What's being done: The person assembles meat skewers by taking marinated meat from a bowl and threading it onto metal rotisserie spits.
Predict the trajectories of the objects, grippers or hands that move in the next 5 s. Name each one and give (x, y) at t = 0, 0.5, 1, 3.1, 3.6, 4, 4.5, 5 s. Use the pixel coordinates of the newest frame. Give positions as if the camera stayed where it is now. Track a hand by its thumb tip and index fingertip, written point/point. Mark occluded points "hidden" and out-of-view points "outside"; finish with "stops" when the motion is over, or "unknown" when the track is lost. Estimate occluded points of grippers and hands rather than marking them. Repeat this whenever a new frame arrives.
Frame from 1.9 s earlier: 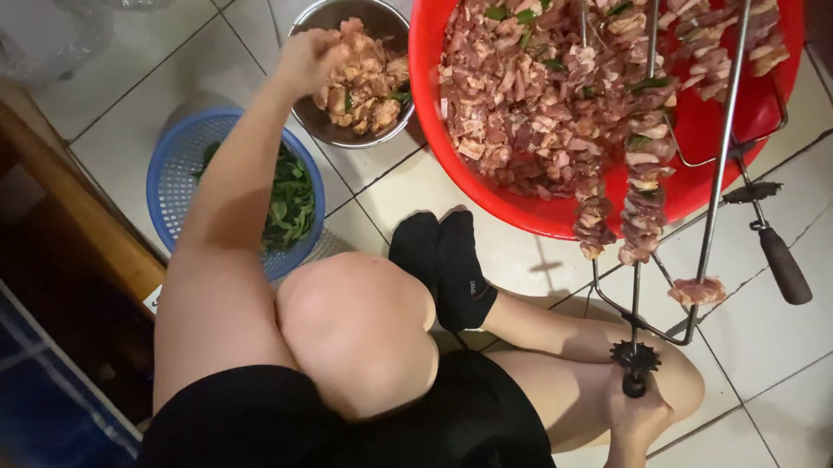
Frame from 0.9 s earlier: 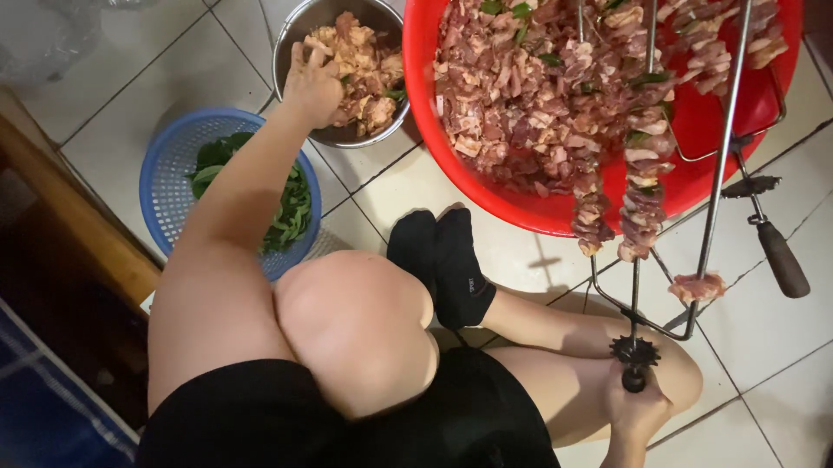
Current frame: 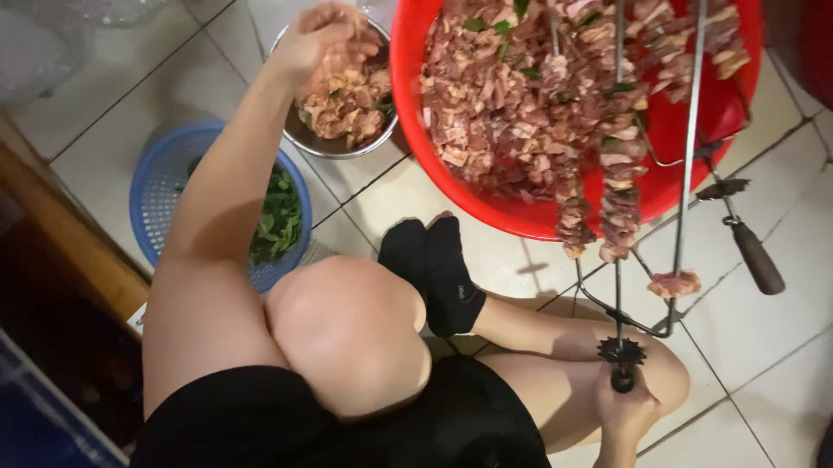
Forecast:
three-pronged rotisserie spit with black handle: (620, 212) (601, 202) (619, 207) (619, 154) (625, 155) (621, 158) (614, 152) (616, 153)
yellowish fatty meat piece: (341, 55) hidden hidden hidden outside outside outside outside
right hand: (608, 361)/(621, 364) (605, 360)/(615, 361) (608, 359)/(621, 359) (615, 341)/(624, 344) stops

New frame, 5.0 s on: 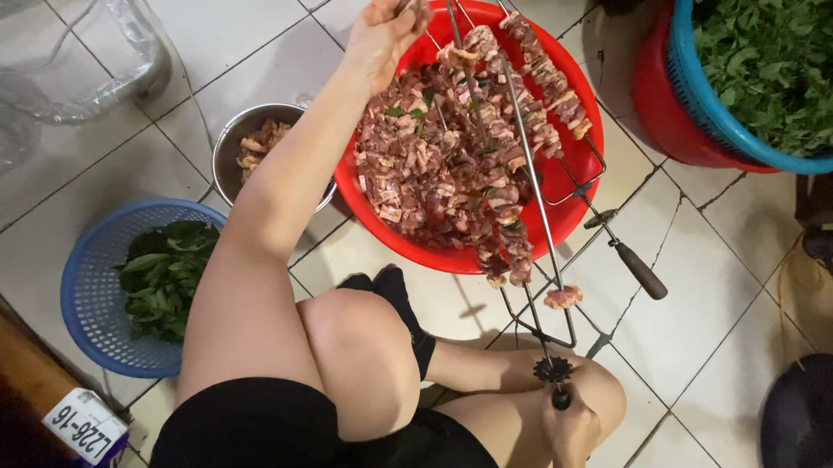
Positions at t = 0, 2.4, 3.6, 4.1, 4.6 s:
three-pronged rotisserie spit with black handle: (510, 230) (513, 261) (517, 252) stops
yellowish fatty meat piece: (461, 56) hidden (466, 84) hidden hidden
left hand: (411, 11)/outside (401, 117)/(406, 119) unknown
right hand: (550, 385)/(559, 387) (558, 405)/(569, 404) (560, 397)/(570, 398) (563, 394)/(573, 390) (564, 390)/(573, 386)

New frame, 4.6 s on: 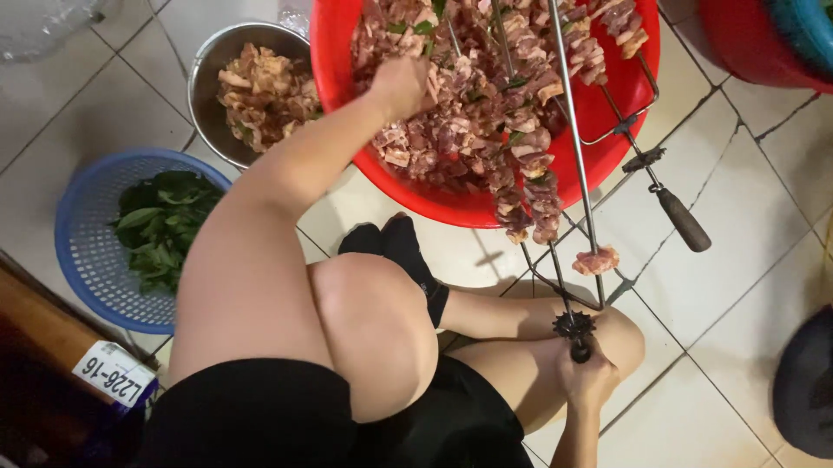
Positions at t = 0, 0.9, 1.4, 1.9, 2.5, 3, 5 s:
three-pronged rotisserie spit with black handle: (539, 189) (528, 180) (546, 157) (544, 149) (535, 140) (536, 144) (529, 164)
pale strip of meat: (428, 86) outside outside outside outside outside hidden
right hand: (569, 338)/(579, 333) (565, 340)/(575, 338) (556, 309)/(568, 300) (560, 314)/(571, 309) (560, 322)/(573, 318) (561, 323)/(571, 323) (564, 334)/(574, 330)

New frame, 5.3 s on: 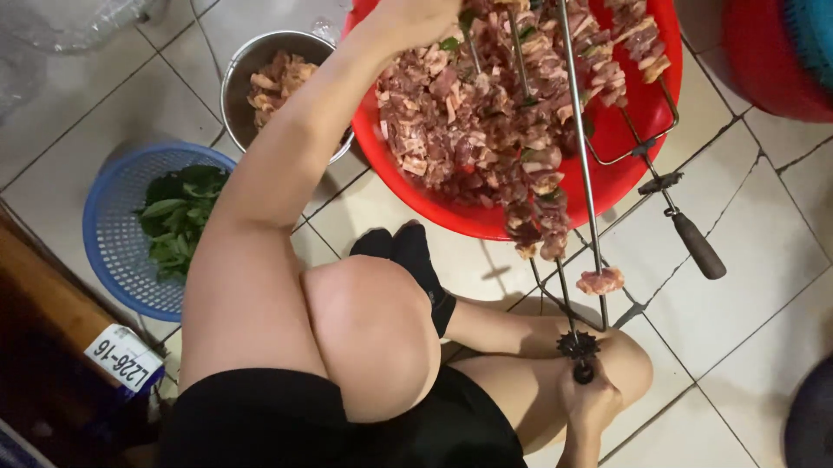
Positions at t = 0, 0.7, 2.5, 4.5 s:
three-pronged rotisserie spit with black handle: (548, 205) (540, 204) (546, 185) (555, 178)
yellowish fatty meat piece: outside (496, 5) outside outside
left hand: (443, 5)/(440, 8) (428, 45)/(437, 37) unknown
right hand: (574, 358)/(586, 356) (572, 362)/(584, 361) (577, 352)/(586, 349) (580, 342)/(593, 335)

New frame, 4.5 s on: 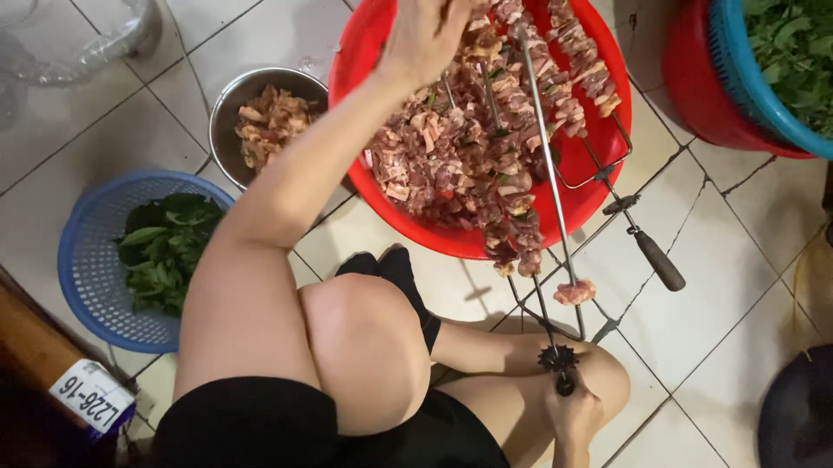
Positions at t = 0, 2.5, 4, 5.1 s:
three-pronged rotisserie spit with black handle: (522, 218) (566, 123) (642, 111) (577, 132)
left hand: outside/(448, 6) (636, 6)/(624, 33) unknown
right hand: (555, 374)/(567, 366) (477, 281)/(480, 286) (500, 297)/(504, 306) (473, 308)/(476, 319)

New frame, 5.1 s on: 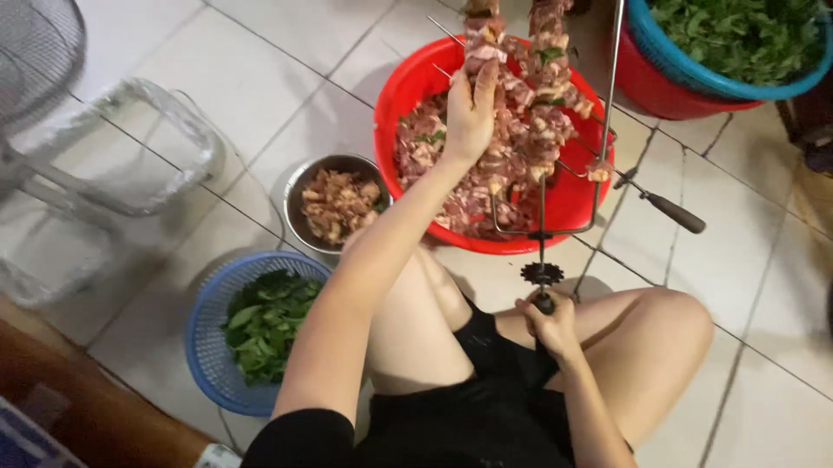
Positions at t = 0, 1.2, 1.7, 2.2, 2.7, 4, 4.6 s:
three-pronged rotisserie spit with black handle: (548, 110) (503, 117) (546, 146) (550, 133) (520, 138) (485, 215) (496, 207)
small green leaf: hidden hidden hidden hidden hidden (390, 134) (417, 114)
left hand: (489, 69)/(499, 67) (506, 166)/(506, 166) (548, 193)/(545, 196) (548, 194)/(552, 198) (524, 182)/(510, 142) (395, 142)/(397, 139) (418, 126)/(420, 107)
right hand: (519, 299)/(526, 309) (658, 354)/(672, 348) unknown

